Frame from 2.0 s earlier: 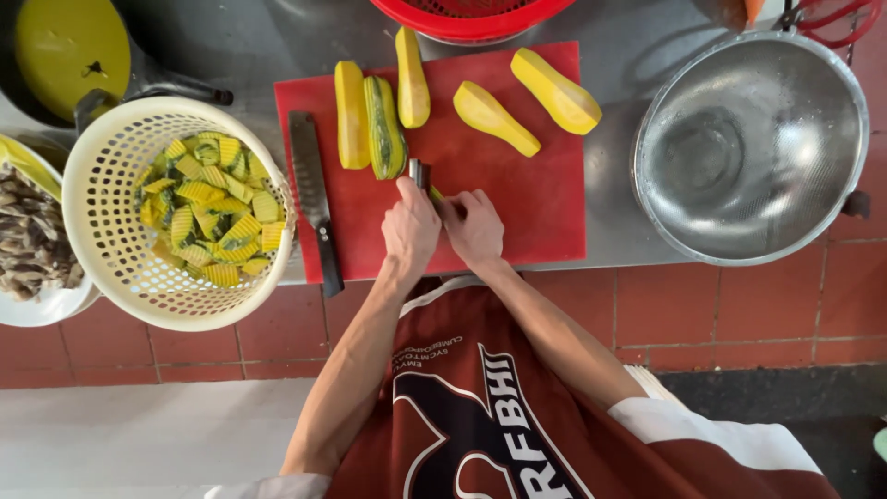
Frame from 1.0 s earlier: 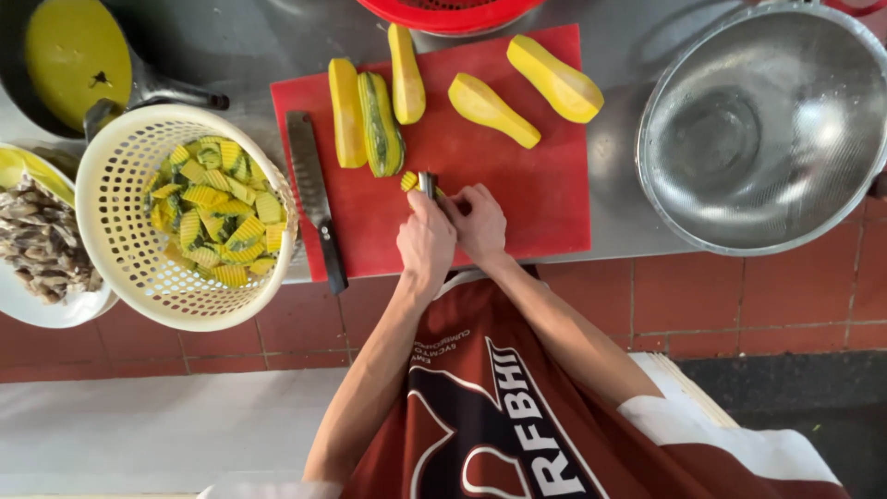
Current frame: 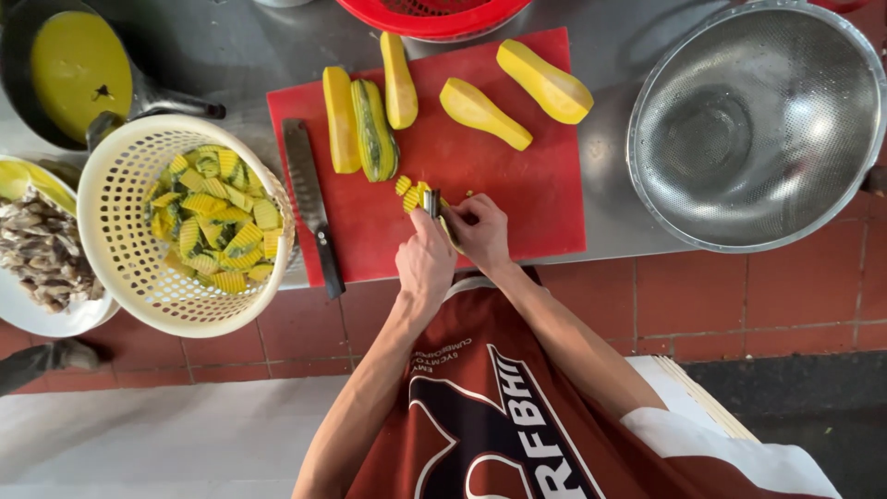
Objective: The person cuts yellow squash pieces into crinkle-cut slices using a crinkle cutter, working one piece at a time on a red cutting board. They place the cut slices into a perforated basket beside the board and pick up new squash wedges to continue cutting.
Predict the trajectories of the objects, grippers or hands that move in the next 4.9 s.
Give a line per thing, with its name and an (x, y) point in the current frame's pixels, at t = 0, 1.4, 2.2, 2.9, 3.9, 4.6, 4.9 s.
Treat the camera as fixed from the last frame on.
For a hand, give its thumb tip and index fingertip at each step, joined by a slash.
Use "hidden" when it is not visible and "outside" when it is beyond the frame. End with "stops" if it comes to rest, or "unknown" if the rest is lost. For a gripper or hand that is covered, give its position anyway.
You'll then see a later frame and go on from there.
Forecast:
metal crinkle cutter: (431, 204) (440, 200) (447, 215) (442, 217) (456, 213) (455, 220) (455, 226)
yellow-green squash wedge: (448, 226) (456, 222) (464, 227) (460, 230) (470, 232) (466, 233) (469, 239)
left hand: (441, 222)/(425, 223) (445, 226)/(431, 219) (450, 234)/(435, 237) (446, 234)/(432, 236) (462, 237)/(448, 237) (462, 238)/(448, 238) (461, 244)/(445, 248)
right hand: (444, 209)/(453, 211) (458, 221)/(465, 217) (464, 229)/(473, 226) (461, 232)/(471, 229) (468, 234)/(475, 231) stops

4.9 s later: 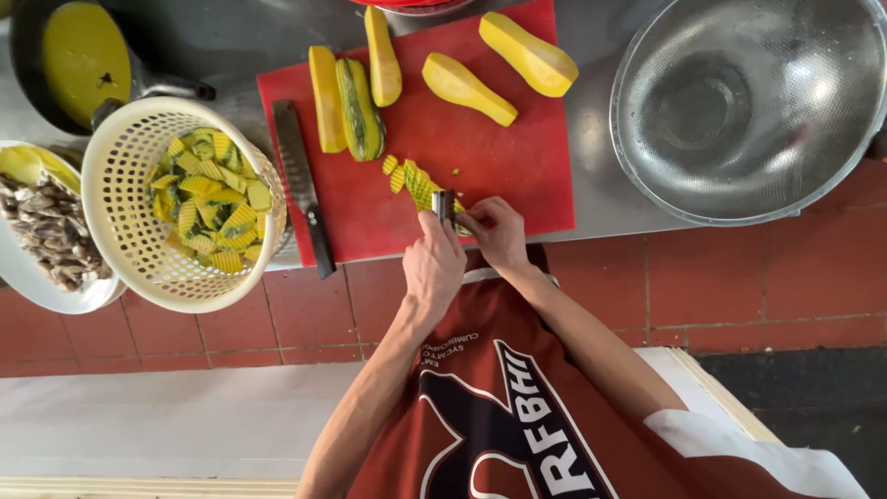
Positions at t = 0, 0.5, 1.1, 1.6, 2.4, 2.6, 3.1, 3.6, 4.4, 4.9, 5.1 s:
metal crinkle cutter: (443, 205) (435, 207) (445, 202) (454, 203) (452, 205) (445, 204) (353, 202) (370, 195) (157, 234) (307, 235) (388, 207)
bunch of crinkle-cut squash slices: (414, 182) (414, 182) (414, 182) (414, 182) (414, 182) (414, 182) (416, 178) (406, 162) (210, 198) (219, 204) (219, 204)
crinkle-cut squash slice: hidden hidden hidden hidden hidden hidden (370, 168) (370, 168) (370, 168) (402, 178) (419, 184)
left hand: (449, 223)/(434, 227) (446, 222)/(431, 226) (451, 218)/(437, 221) (460, 223)/(446, 226) (462, 221)/(448, 226) (449, 219)/(435, 225) (342, 194)/(337, 203) (357, 179)/(361, 190) (157, 233)/(153, 243) (296, 228)/(297, 227) (380, 199)/(372, 209)
right hand: (460, 218)/(469, 215) (461, 221)/(468, 217) (465, 222)/(470, 217) (466, 223)/(471, 219) (466, 225)/(470, 220) (469, 228)/(472, 222) (406, 223)/(413, 154) (376, 188)/(379, 141) (170, 231)/(148, 185) (392, 156)/(390, 148) (409, 179)/(407, 168)

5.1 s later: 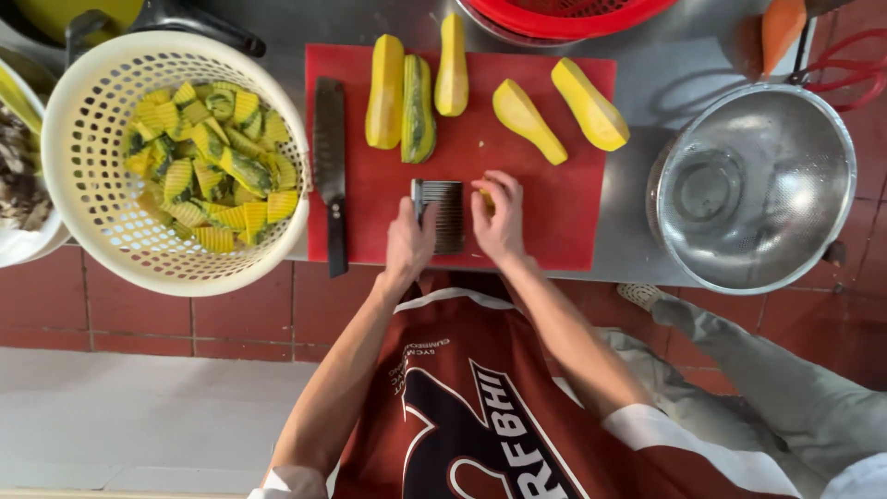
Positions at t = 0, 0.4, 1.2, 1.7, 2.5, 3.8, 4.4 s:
metal crinkle cutter: (438, 215) (410, 190) (190, 221) (233, 292) (306, 272) (448, 153) (447, 158)
yellow-green squash wedge: (452, 67) (452, 67) (456, 128) (464, 194) (456, 201) (463, 176) (461, 183)
crinkle-cut squash slice: (486, 201) (437, 192) (322, 171) (304, 171) hidden hidden hidden
left hand: (434, 205)/(418, 213) (421, 196)/(416, 200) (185, 219)/(171, 234) (220, 292)/(214, 307) (301, 271)/(285, 283) (453, 173)/(437, 171) (452, 178)/(436, 176)
right hand: (477, 193)/(478, 183) (431, 183)/(428, 171) (453, 154)/(473, 130) (310, 170)/(319, 147) (444, 227)/(467, 190) (463, 181)/(464, 185) (464, 184)/(465, 186)

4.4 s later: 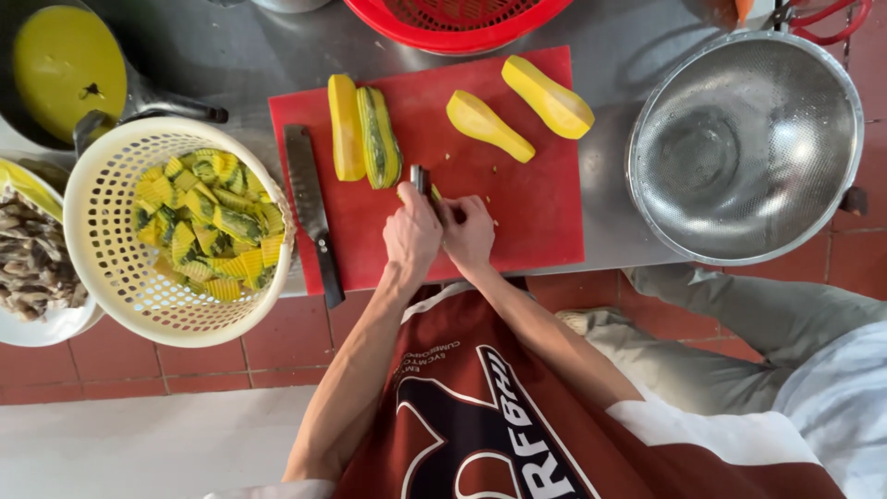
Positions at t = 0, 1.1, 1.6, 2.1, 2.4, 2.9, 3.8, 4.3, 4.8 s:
metal crinkle cutter: (420, 182) (432, 191) (424, 200) (429, 198) (414, 201) (431, 200) (436, 206) (425, 209) (421, 208)
yellow-green squash wedge: (438, 202) (444, 211) (440, 219) (441, 213) (441, 220) (443, 220) (447, 224) (443, 240) (444, 237)
left hand: (428, 200)/(412, 201) (441, 210)/(424, 210) (430, 217)/(414, 218) (432, 217)/(418, 216) (420, 216)/(402, 218) (436, 216)/(419, 216) (434, 227)/(411, 203) (421, 225)/(404, 219) (416, 223)/(410, 210)
right hand: (441, 203)/(444, 204) (441, 205)/(448, 210) (440, 207)/(447, 211) (438, 210)/(447, 216) (441, 212)/(449, 213) (442, 212)/(449, 213) (447, 216)/(455, 221) (443, 229)/(454, 219) unknown

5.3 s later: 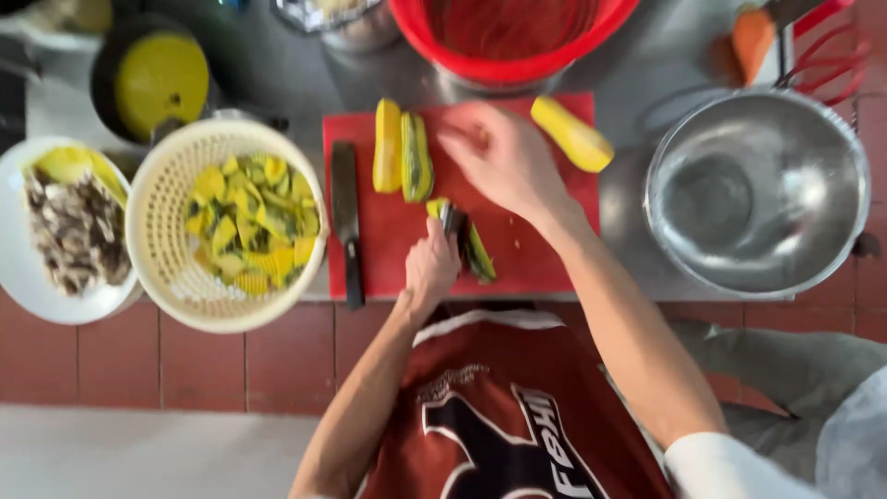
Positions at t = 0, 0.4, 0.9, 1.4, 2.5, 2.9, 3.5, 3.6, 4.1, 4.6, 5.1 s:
metal crinkle cutter: (455, 226) (463, 217) (467, 220) (465, 222) (471, 220) (466, 239) (463, 236) (469, 233) (472, 232) (466, 234) (464, 236)
left hand: (454, 235)/(438, 228) (463, 234)/(447, 233) (469, 238)/(455, 237) (468, 237)/(451, 235) (472, 238)/(459, 237) (455, 261)/(444, 244) (465, 250)/(451, 248) (470, 248)/(456, 250) (474, 249)/(461, 249) (468, 248)/(453, 251) (468, 253)/(453, 254)
right hand: (442, 138)/(447, 119) (474, 242)/(488, 236) (474, 236)/(481, 237) (475, 236)/(483, 240) (474, 243)/(482, 244) (470, 261)/(474, 257) (480, 259)/(484, 263) (480, 253)/(488, 256) (475, 252)/(482, 251) stops

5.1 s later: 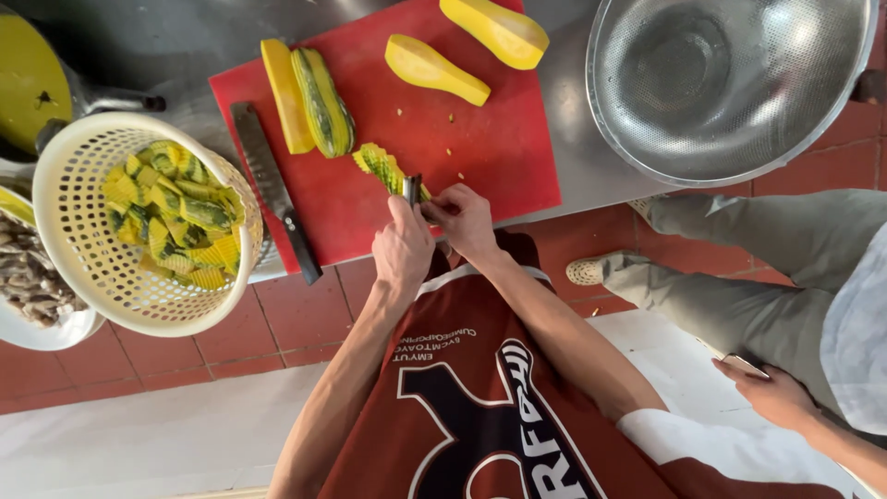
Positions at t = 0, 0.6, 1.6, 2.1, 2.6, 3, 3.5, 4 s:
right hand: (426, 205)/(435, 203) (428, 206)/(435, 204) (431, 212)/(439, 210) (433, 212)/(441, 211) (433, 215)/(439, 212) stops

